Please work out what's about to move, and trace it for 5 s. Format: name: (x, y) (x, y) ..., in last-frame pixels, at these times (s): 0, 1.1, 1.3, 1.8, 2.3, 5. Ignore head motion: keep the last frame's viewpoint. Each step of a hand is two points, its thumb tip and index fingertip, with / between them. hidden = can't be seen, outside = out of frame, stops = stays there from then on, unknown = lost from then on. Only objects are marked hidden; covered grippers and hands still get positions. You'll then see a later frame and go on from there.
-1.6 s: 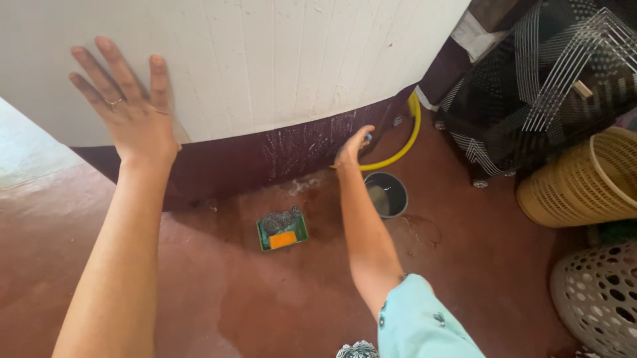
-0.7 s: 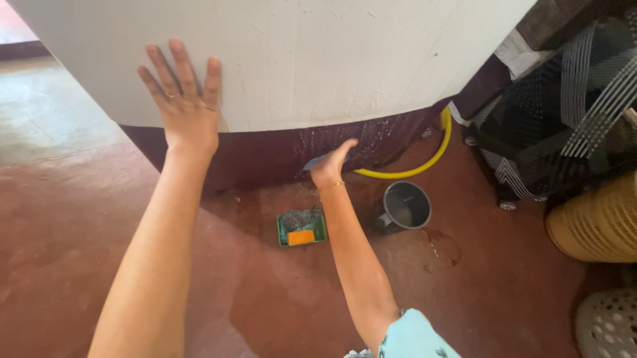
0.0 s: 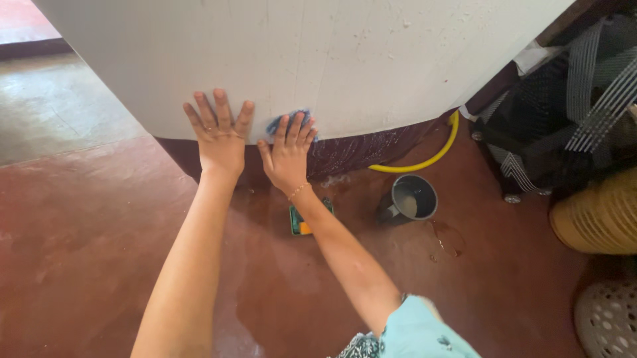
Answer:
blue scrubbing cloth: (290, 124) (244, 73) (241, 138) (215, 145) (153, 67) (153, 85)
left hand: (235, 123)/(246, 101) (260, 202)/(231, 134) (258, 220)/(217, 165) (242, 244)/(216, 221) (223, 189)/(181, 155) (213, 91)/(167, 73)
right hand: (264, 141)/(292, 116) (258, 104)/(230, 69) (272, 150)/(232, 134) (240, 157)/(211, 135) (199, 85)/(150, 52) unknown

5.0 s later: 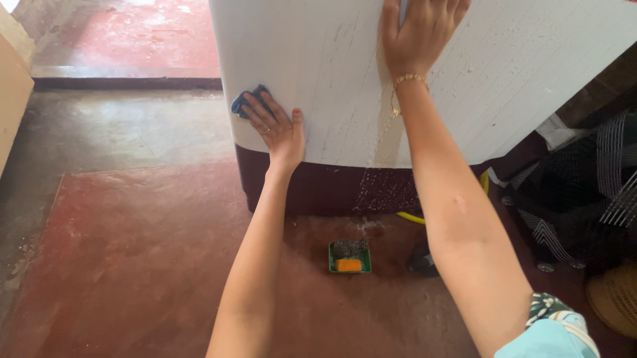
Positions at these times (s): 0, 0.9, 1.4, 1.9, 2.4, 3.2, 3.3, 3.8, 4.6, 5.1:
blue scrubbing cloth: (250, 102) (292, 50) (284, 81) (285, 77) (283, 99) (264, 109) (267, 82) (251, 135) (241, 104) (263, 88)
left hand: (297, 112)/(261, 95) (330, 102)/(303, 59) (326, 111)/(299, 76) (329, 109)/(302, 72) (322, 133)/(296, 96) (306, 138)/(276, 101) (310, 119)/(279, 79) (295, 151)/(262, 125) (255, 124)/(242, 97) (303, 121)/(275, 90)

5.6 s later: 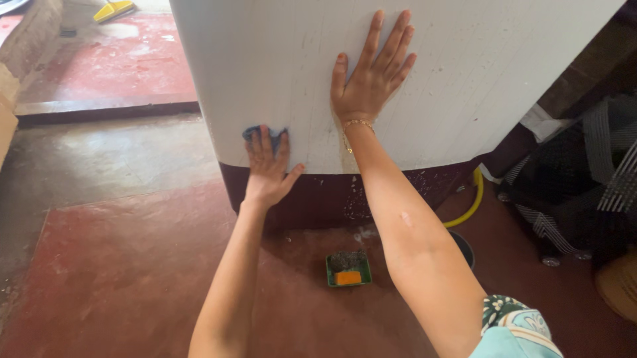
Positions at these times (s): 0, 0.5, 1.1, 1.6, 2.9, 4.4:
blue scrubbing cloth: (265, 139) (244, 37) outside hidden (254, 173) (312, 155)
left hand: (300, 170)/(278, 139) (295, 90)/(265, 46) (290, 49)/outside (260, 9)/outside (296, 174)/(258, 163) (325, 189)/(333, 159)

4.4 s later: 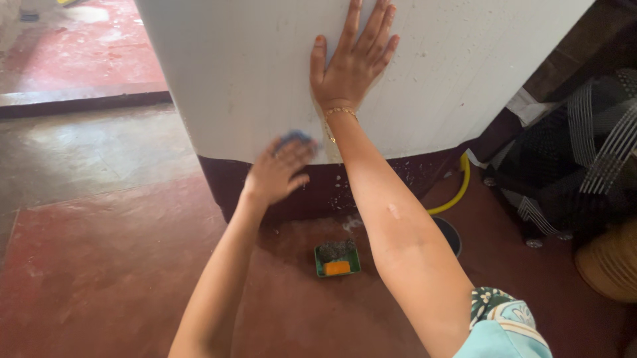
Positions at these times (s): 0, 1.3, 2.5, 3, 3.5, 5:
blue scrubbing cloth: (295, 144) (291, 155) (289, 163) (217, 186) (230, 203) (262, 180)
left hand: (309, 179)/(316, 147) (310, 185)/(311, 154) (309, 185)/(309, 160) (246, 169)/(214, 172) (214, 188)/(210, 190) (291, 172)/(262, 172)
right hand: (324, 35)/outside (339, 90)/(349, 56) (341, 93)/(351, 60) (341, 92)/(352, 59) (341, 93)/(351, 60) (346, 96)/(355, 63)

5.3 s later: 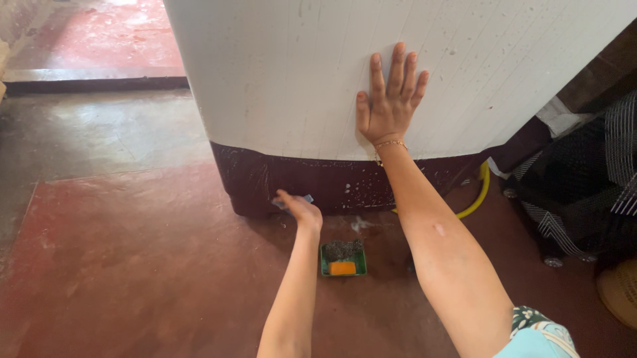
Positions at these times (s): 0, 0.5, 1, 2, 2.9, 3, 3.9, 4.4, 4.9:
blue scrubbing cloth: (292, 201) (308, 173) (323, 135) (357, 78) (392, 165) (391, 167) (411, 181) (420, 186) (416, 195)
left hand: (278, 189)/(274, 196) (348, 175)/(317, 161) (337, 169)/(340, 139) (349, 103)/(369, 98) (352, 114)/(386, 82) (349, 114)/(382, 82) (334, 110)/(356, 84) (334, 108)/(356, 83) (335, 106)/(360, 78)
right hand: (365, 89)/(377, 55) (365, 89)/(377, 54) (363, 89)/(375, 54) (362, 96)/(388, 57) (382, 150)/(379, 157) (395, 145)/(389, 168) (416, 167)/(415, 183) (430, 168)/(422, 185) (429, 176)/(415, 183)

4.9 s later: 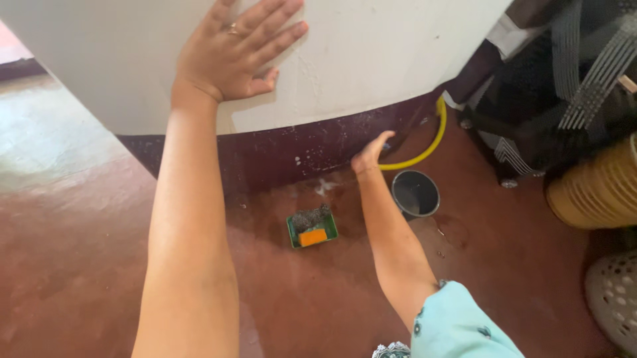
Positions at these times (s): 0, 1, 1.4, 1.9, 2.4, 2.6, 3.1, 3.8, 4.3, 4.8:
blue scrubbing cloth: (384, 148) (413, 108) (432, 99) (413, 122) (397, 142) (344, 160) (345, 114) (260, 170) (253, 160) (277, 164)
left hand: (273, 64)/(295, 23) (279, 57)/(309, 13) (276, 58)/(312, 13) (279, 57)/(309, 11) (278, 57)/(310, 13) (279, 57)/(308, 12) (275, 60)/(302, 12) (274, 58)/(296, 13) (272, 57)/(297, 10) (268, 58)/(292, 12)
right hand: (394, 126)/(382, 135) (410, 92)/(412, 111) (436, 94)/(429, 103) (442, 105)/(425, 106) (401, 129)/(393, 141) (342, 146)/(337, 162) (305, 121)/(337, 122) (254, 199)/(235, 175) (271, 181)/(254, 161) (222, 186)/(212, 174)

